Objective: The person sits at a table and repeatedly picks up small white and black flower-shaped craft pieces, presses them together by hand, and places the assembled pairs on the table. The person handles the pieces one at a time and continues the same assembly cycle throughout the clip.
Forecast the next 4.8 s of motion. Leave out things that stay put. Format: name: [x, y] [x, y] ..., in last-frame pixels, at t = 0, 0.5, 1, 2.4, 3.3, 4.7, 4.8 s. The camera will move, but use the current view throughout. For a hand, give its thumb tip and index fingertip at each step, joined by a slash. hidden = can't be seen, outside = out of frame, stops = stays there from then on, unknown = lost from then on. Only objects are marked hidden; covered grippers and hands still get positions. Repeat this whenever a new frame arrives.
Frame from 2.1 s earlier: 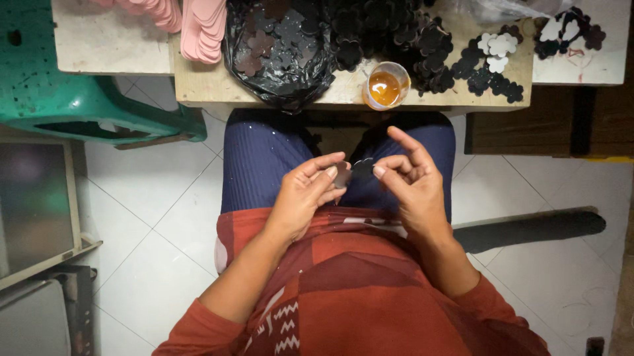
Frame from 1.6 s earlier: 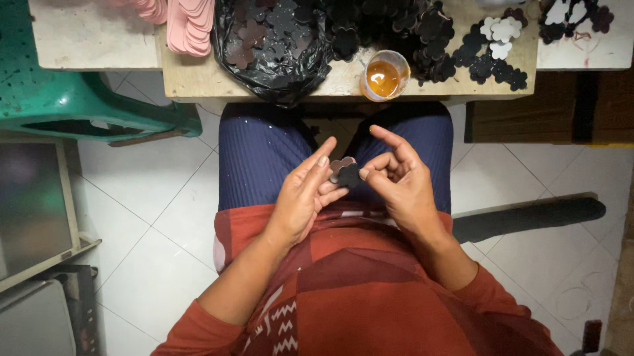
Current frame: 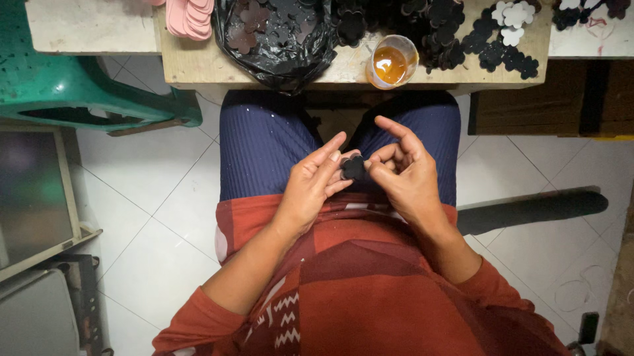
brown flower piece: [349, 165] [352, 167] [349, 166] [343, 166] [351, 158] [420, 59] [405, 29]
black flower piece: [355, 168] [354, 168] [350, 167] [343, 167] [351, 159] [420, 59] [405, 29]
left hand: [334, 154]/[342, 134] [343, 162]/[341, 135] [343, 162]/[339, 131] [340, 165]/[327, 132] [344, 165]/[328, 129] [341, 148]/[340, 168] [347, 150]/[347, 165]
right hand: [369, 164]/[380, 122] [366, 163]/[377, 122] [363, 164]/[371, 126] [378, 150]/[391, 117] [368, 152]/[374, 121] [433, 60]/[462, 13] [417, 27]/outside

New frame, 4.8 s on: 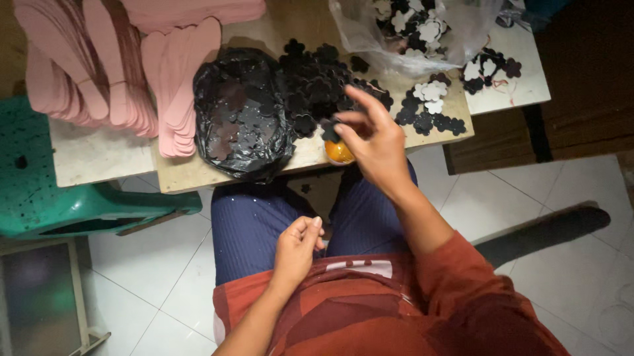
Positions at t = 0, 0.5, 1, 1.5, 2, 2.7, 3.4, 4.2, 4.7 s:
black and white flower piece: hidden hidden hidden [468, 104] [463, 121] [333, 218] [318, 225] [307, 218] [308, 214]
left hand: [317, 222]/[321, 234] [299, 217]/[302, 235] [318, 221]/[323, 227] [322, 222]/[326, 222] [327, 219]/[330, 216] [324, 217]/[329, 197] [307, 217]/[310, 198] [302, 217]/[297, 194] [302, 216]/[297, 195]
right hand: [339, 129]/[352, 89] [357, 103]/[377, 65] [408, 132]/[431, 93] [454, 93]/[501, 65] [445, 110]/[499, 82] [353, 221]/[378, 192] [327, 172]/[338, 150] [319, 167]/[332, 148] [330, 181]/[345, 161]

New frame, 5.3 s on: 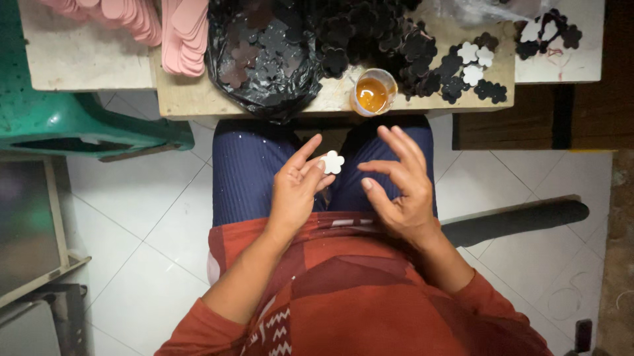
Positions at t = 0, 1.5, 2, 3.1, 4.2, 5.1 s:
black and white flower piece: [332, 163] [341, 174] [354, 186] [334, 173] [316, 163] [337, 135]
brown flower piece: hidden hidden hidden hidden [241, 17] [305, 147]
left hand: [321, 163]/[318, 136] [330, 171]/[327, 143] [345, 179]/[346, 148] [258, 17]/[256, 5] [224, 21]/[233, 22] [290, 134]/[294, 109]
right hand: [367, 181]/[366, 166] [388, 195]/[383, 177] [368, 194]/[385, 163] [351, 175]/[361, 132] [332, 165]/[341, 119] [353, 143]/[381, 89]

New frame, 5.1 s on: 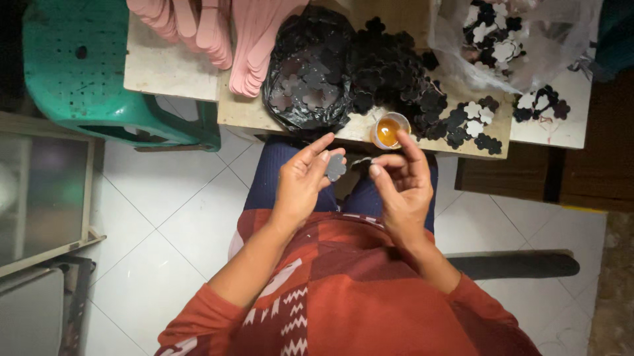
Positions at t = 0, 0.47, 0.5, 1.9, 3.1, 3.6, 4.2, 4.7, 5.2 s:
black and white flower piece: [363, 161] [368, 120] [366, 123] [353, 184] [346, 182] stops
brown flower piece: [335, 166] [341, 187] [339, 186] [344, 179] [343, 179] [348, 178] stops
left hand: [326, 155]/[331, 136] [331, 180]/[330, 154] [329, 180]/[328, 154] [327, 169]/[333, 146] [338, 175]/[326, 148] [342, 184]/[316, 143] [344, 184]/[318, 143] [328, 174]/[315, 146] [342, 181]/[336, 159]
right hand: [373, 169]/[399, 133] [374, 128]/[410, 96] [375, 129]/[412, 99] [367, 177]/[383, 126] [361, 174]/[381, 128] [356, 186]/[372, 139] [360, 185]/[371, 142] [360, 181]/[370, 140] [361, 178]/[370, 139]

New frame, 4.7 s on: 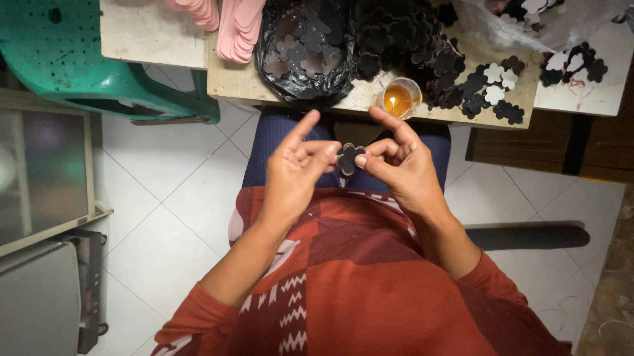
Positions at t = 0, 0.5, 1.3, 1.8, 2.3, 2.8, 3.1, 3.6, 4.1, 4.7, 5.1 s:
black and white flower piece: [350, 158] [351, 158] [364, 158] [394, 155] [399, 36] hidden hidden hidden hidden hidden hidden
brown flower piece: [350, 158] [351, 158] [364, 158] [394, 155] [399, 36] hidden hidden hidden hidden hidden hidden
black and white flower piece: [509, 78] [509, 78] [509, 78] [509, 78] [509, 78] [509, 78] [509, 78] [531, 87] [413, 151] [341, 153] [339, 148]
left hand: [327, 152]/[313, 119] [342, 159]/[336, 134] [359, 162]/[355, 135] [389, 158]/[388, 134] [396, 34]/[388, 16] outside [390, 57]/[383, 41] [383, 110]/[380, 97] [421, 144]/[423, 121] [334, 148]/[326, 119] [327, 146]/[319, 116]
right hand: [362, 160]/[374, 112] [363, 156]/[375, 111] [374, 160]/[381, 115] [406, 155]/[415, 114] [456, 149]/[465, 123] [503, 113]/[535, 93] [523, 81]/[578, 60] [567, 86]/[606, 87] [455, 143]/[475, 110] [380, 193]/[399, 137] [369, 206]/[392, 151]

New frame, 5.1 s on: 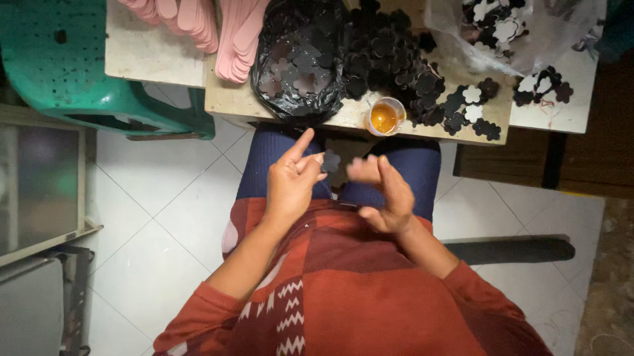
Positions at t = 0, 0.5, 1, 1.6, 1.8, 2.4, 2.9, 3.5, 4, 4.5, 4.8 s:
black and white flower piece: [330, 161] [337, 164] [326, 162] [324, 161] [326, 159] [334, 161] [351, 165] [348, 166] [347, 171] [351, 173] [361, 164]
left hand: [317, 158]/[310, 131] [325, 159]/[314, 132] [326, 159]/[301, 124] [324, 154]/[316, 131] [325, 153]/[319, 130] [327, 154]/[323, 129] [343, 158]/[341, 128] [340, 158]/[337, 130] [340, 159]/[338, 133] [344, 161]/[346, 139] [326, 126]/[331, 112]
right hand: [357, 214]/[377, 162] [349, 217]/[358, 170] [373, 135]/[389, 116] [377, 132]/[394, 118] [378, 142]/[398, 128] [394, 172]/[403, 169] [373, 180]/[364, 166] [367, 180]/[357, 165] [395, 178]/[392, 161] [363, 173]/[374, 155] [376, 166]/[390, 137]

